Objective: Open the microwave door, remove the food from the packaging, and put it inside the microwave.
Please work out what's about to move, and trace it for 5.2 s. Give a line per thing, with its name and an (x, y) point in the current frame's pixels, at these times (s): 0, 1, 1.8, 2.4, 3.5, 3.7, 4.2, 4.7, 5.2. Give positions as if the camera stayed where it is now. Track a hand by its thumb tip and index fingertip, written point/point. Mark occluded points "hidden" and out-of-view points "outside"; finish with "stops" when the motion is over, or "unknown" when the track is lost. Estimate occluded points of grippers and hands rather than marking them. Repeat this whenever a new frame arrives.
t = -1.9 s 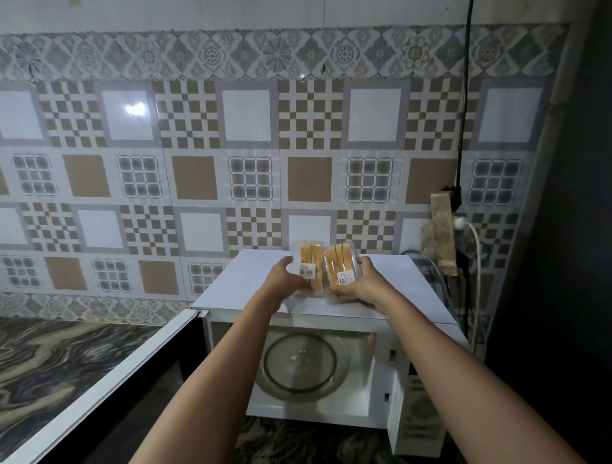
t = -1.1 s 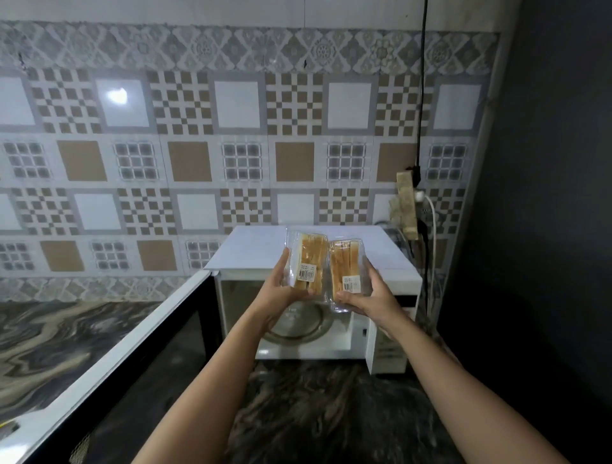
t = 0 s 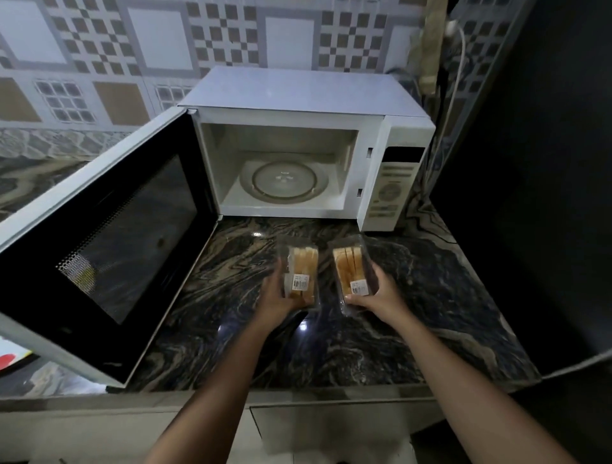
clear plastic sandwich container: (302, 276) (300, 277) (299, 275) (298, 271) (300, 256) (298, 251) (287, 252) (291, 265) (291, 265)
triangular sandwich: (304, 273) (298, 271) (298, 271) (298, 271) (303, 271) (297, 273) (307, 275) (350, 275) (346, 231)
left hand: (312, 304)/(281, 256) (288, 316)/(282, 303) (292, 320)/(289, 311) (293, 316)/(291, 309) (289, 310)/(292, 304) (291, 312)/(292, 306) (287, 303)/(289, 292) (282, 302)/(283, 292) (275, 298)/(276, 296)
right hand: (342, 302)/(364, 262) (302, 316)/(295, 304) (307, 301)/(297, 311) (299, 221)/(297, 226) (282, 275)/(293, 269) (289, 276)/(296, 272) (311, 284)/(323, 268) (354, 291)/(363, 274) (345, 246)/(360, 231)

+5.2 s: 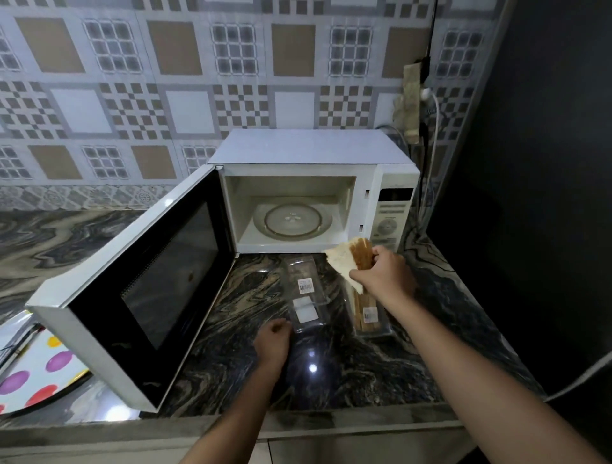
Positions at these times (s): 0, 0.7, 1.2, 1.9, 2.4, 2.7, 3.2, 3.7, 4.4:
clear plastic sandwich container: (368, 308) (368, 308) (368, 308) (368, 308) (368, 308) (364, 305) (363, 302) (365, 298) (364, 292)
triangular sandwich: (352, 260) (313, 202) (308, 207) stops
left hand: (290, 326)/(291, 324) (269, 274)/(260, 263) (268, 274)/(261, 258) (260, 307)/(255, 303) (287, 354)/(289, 352) (343, 348)/(345, 345) (363, 338)/(353, 324) (360, 335)/(352, 326) (361, 334)/(355, 328)
right hand: (351, 273)/(364, 260) (308, 208)/(321, 207) (300, 206)/(310, 205) (320, 224)/(321, 219) (371, 301)/(374, 304) (369, 339)/(370, 334) (368, 330)/(368, 333) (368, 305)/(366, 306) (370, 287)/(375, 285)

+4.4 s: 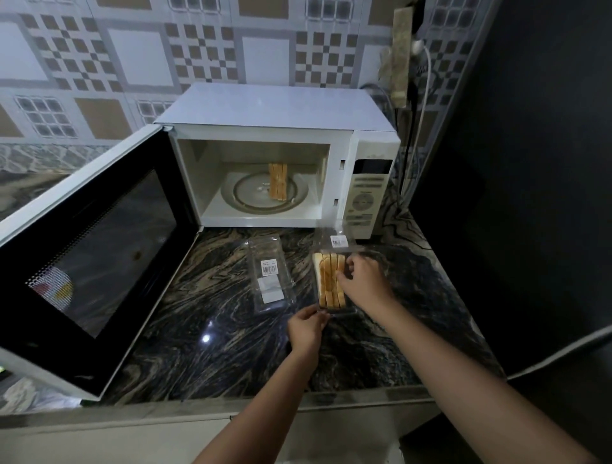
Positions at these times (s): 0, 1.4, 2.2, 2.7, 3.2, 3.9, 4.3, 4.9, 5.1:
clear plastic sandwich container: (333, 273) (340, 268) (343, 275) (349, 275) stops
triangular sandwich: (330, 279) (349, 285) (401, 329) (425, 311) (363, 260) (261, 192) (261, 190) (260, 187) (260, 185)
left hand: (327, 317)/(322, 310) (336, 314)/(329, 306) (339, 316)/(333, 308) (330, 321)/(324, 312) (285, 352)/(282, 326) (233, 275)/(227, 256) (235, 251)/(230, 235) stops
right hand: (338, 269)/(344, 266) (348, 291)/(367, 282) (398, 338)/(420, 351) (415, 320)/(433, 333) (352, 268)/(370, 276) (252, 196)/(268, 198) (253, 194)/(268, 193) (255, 201)/(276, 181) (253, 195)/(277, 177)

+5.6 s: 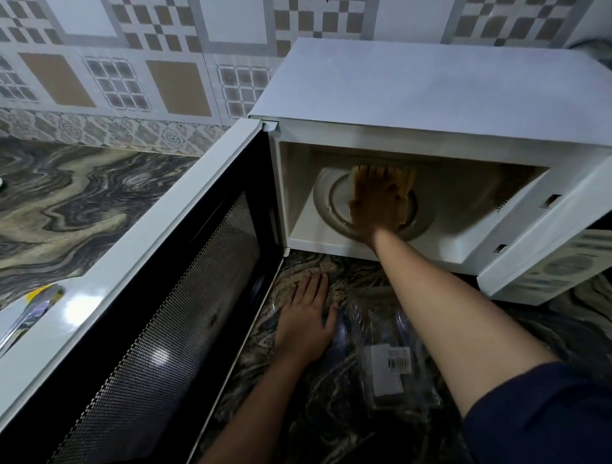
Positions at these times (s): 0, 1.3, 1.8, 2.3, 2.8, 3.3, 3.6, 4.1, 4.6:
clear plastic sandwich container: (391, 356) (373, 365) (374, 376) (376, 383) (377, 386) (377, 386) (377, 386) (377, 386) (382, 384)
clear plastic sandwich container: (510, 373) (510, 373) (510, 373) (510, 373) (498, 377) (484, 373) (482, 370) (484, 376) (480, 369)
left hand: (336, 302)/(324, 268) (365, 393)/(364, 418) (352, 406)/(350, 420) (353, 421)/(338, 406) (513, 420)/(465, 394) (489, 455)/(495, 463) outside/(487, 449) (508, 459)/(498, 461) (407, 401)/(330, 360)
right hand: (354, 197)/(381, 168) (406, 401)/(406, 369) (395, 428)/(401, 427) (408, 437)/(412, 433) (598, 422)/(606, 416) (543, 450)/outside (540, 456)/outside (553, 460)/outside (503, 429)/(548, 376)

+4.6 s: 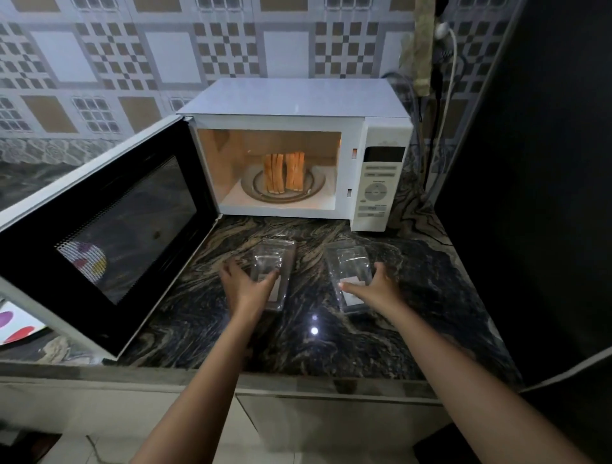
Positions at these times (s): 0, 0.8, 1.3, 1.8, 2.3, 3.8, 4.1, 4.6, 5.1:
clear plastic sandwich container: (272, 275) (285, 269) (278, 283) (265, 256) (247, 120) (280, 82) stops
clear plastic sandwich container: (351, 276) (335, 268) (331, 281) (331, 259) (335, 125) (334, 82) stops
white microwave door with dark window: (117, 232) (117, 232) (117, 232) (117, 232) (117, 232) (117, 232) (117, 232) (117, 232) (137, 239)
left hand: (277, 269)/(234, 257) (294, 301)/(275, 257) (275, 316)/(268, 265) (265, 291)/(251, 239) (251, 149)/(233, 107) (285, 91)/(273, 91) (276, 85)/(253, 82) (174, 80)/(167, 67) outside
right hand: (338, 283)/(376, 261) (322, 302)/(347, 261) (320, 311)/(346, 268) (311, 288)/(347, 239) (311, 153)/(354, 104) (332, 92)/(345, 91) (332, 86)/(350, 84) (276, 115)/(296, 107) outside

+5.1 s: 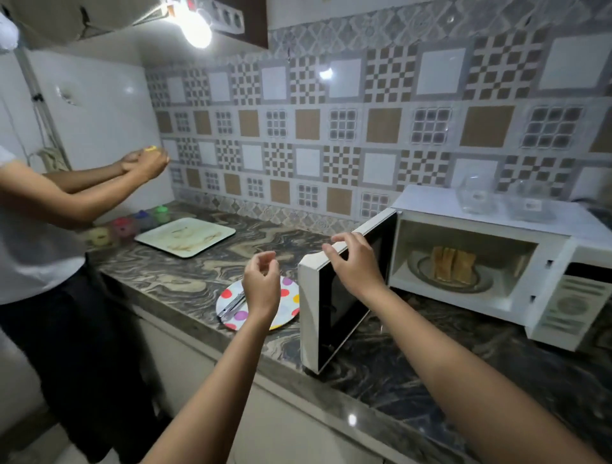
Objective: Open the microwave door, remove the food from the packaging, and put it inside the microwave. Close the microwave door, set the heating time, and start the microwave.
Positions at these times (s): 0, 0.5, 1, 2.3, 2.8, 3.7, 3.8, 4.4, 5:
white microwave door with dark window: (352, 287) (365, 291) (420, 284) (433, 272) (434, 269) (441, 265) (441, 264) (444, 261) (444, 261)
left hand: (273, 262)/(278, 255) (330, 302)/(342, 308) (481, 332)/(480, 324) (540, 286)/(537, 300) (540, 283)/(536, 296) (539, 287)/(539, 294) (539, 290)/(541, 294) (512, 354)/(504, 337) (517, 358)/(506, 335)
right hand: (325, 245)/(331, 242) (334, 277)/(342, 271) (500, 304)/(502, 284) (561, 247)/(576, 243) (558, 245)/(576, 248) (564, 253)/(577, 234) (566, 254)/(578, 233) (585, 293)/outside (556, 320)/(591, 299)

